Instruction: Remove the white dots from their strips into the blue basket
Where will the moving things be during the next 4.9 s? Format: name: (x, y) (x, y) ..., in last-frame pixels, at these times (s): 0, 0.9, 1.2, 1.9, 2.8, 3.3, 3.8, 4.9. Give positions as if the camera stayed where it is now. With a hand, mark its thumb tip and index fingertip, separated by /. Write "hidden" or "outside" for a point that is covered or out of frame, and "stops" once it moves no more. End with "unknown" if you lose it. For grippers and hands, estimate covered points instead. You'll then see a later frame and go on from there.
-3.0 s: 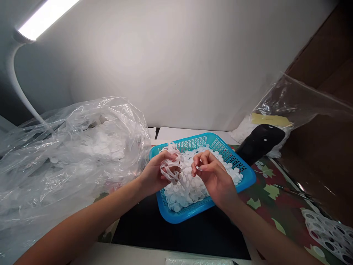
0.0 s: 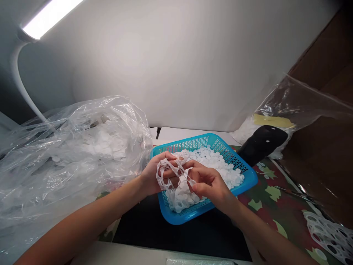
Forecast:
perforated white plastic strip: (173, 174) (168, 169) (172, 173) (175, 176) (176, 176) (176, 177) (176, 176) (177, 167)
left hand: (176, 159)/(164, 166) (170, 153)/(160, 165) (182, 164)/(165, 174) (181, 167)/(172, 178) (184, 169)/(171, 175) (184, 169)/(172, 176) (182, 167)/(169, 174) (186, 163)/(181, 170)
right hand: (192, 187)/(205, 194) (194, 165)/(203, 181) (187, 169)/(188, 169) (186, 171)/(190, 173) (187, 174)/(189, 175) (187, 173)/(189, 175) (190, 177)/(192, 178) (188, 170)/(186, 173)

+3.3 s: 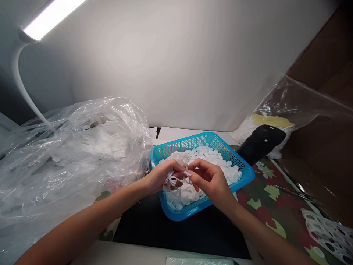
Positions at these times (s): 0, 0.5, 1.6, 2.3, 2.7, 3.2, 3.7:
perforated white plastic strip: (175, 176) (176, 175) (177, 167) stops
left hand: (183, 168)/(172, 175) (181, 166)/(169, 173) (185, 163)/(181, 170) (179, 157)/(171, 165) (184, 161)/(172, 170) (182, 158)/(171, 167) (182, 160)/(171, 169)
right hand: (186, 172)/(188, 174) (189, 176)/(191, 177) (188, 169)/(185, 172) (194, 164)/(193, 169) (193, 161)/(188, 153) (198, 157)/(193, 159) (199, 157)/(194, 162)

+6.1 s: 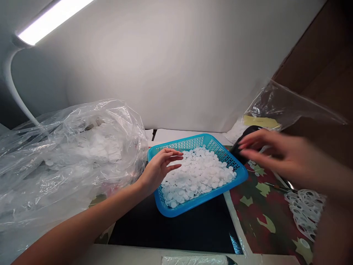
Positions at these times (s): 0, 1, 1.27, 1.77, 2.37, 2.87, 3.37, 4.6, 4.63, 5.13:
blue plastic basket of white dots: (195, 174) (200, 190) (199, 190) (202, 190) (195, 203) (198, 202) (198, 203) (199, 207) (199, 207) (199, 212)
left hand: (173, 152)/(178, 154) (183, 165)/(185, 164) (184, 167)/(187, 166) (192, 209)/(198, 180) (191, 202)/(192, 196) (190, 178)/(195, 167) (192, 212)/(196, 179) (191, 214)/(198, 183) (191, 223)/(198, 184) (183, 195)/(194, 194)
right hand: (235, 165)/(227, 149) (200, 191)/(194, 179) (198, 188)/(194, 187) (221, 214)/(200, 175) (202, 187)/(200, 185) (212, 167)/(202, 156) (221, 221)/(194, 178) (220, 222)/(196, 181) (220, 227)/(194, 184) (213, 202)/(205, 200)

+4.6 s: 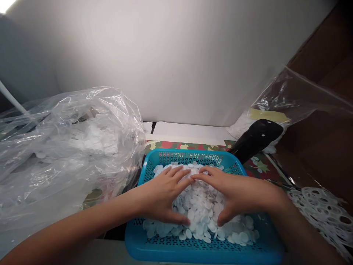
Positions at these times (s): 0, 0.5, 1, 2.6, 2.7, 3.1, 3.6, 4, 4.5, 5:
blue plastic basket of white dots: (200, 205) (199, 210) (201, 210) (197, 187) (197, 186) (197, 186) (199, 190) (201, 193) (203, 195) (205, 196)
left hand: (190, 221)/(199, 181) (182, 191)/(194, 191) (191, 183)/(204, 171) (100, 132)/(108, 132) (95, 132)/(102, 132) (76, 121)/(76, 123) (33, 81)/(33, 94) (50, 109)/(52, 108) (70, 148)/(80, 143) (52, 118)/(48, 122)
right hand: (221, 226)/(194, 180) (214, 199)/(205, 197) (230, 189)/(213, 166) (210, 224)/(203, 227) (209, 225)/(202, 226) (204, 220)/(200, 224) unknown

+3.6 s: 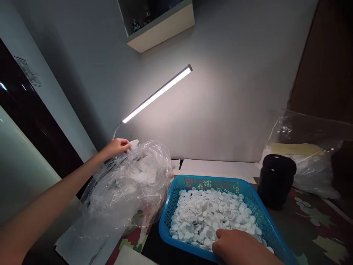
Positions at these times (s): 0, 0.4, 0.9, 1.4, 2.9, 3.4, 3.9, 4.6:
blue plastic basket of white dots: (215, 218) (216, 220) (216, 221) (216, 221) (217, 223) (217, 226) stops
translucent strip full of white dots: hidden hidden hidden hidden (125, 159) (138, 160) (183, 167) (194, 170)
left hand: (132, 145)/(129, 149) (133, 155)/(133, 154) (135, 176)/(139, 173) (133, 159)/(130, 161) (119, 129)/(123, 129) (127, 120)/(136, 116) (166, 122)/(170, 120) (153, 134)/(150, 130)

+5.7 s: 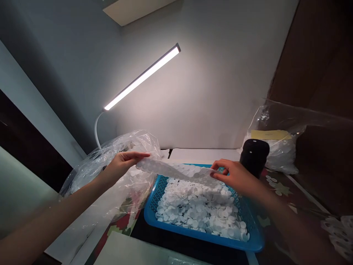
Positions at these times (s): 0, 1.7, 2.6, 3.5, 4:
translucent strip full of white dots: (179, 172) (206, 205) (205, 204) (205, 195) (206, 196)
left hand: (145, 156)/(149, 155) outside (194, 164)/(191, 163) (191, 164)/(196, 163) (194, 169)/(196, 162)
right hand: (211, 173)/(213, 176) (215, 176)/(210, 176) (210, 173)/(209, 177) (212, 174)/(206, 173) (206, 178)/(203, 162)

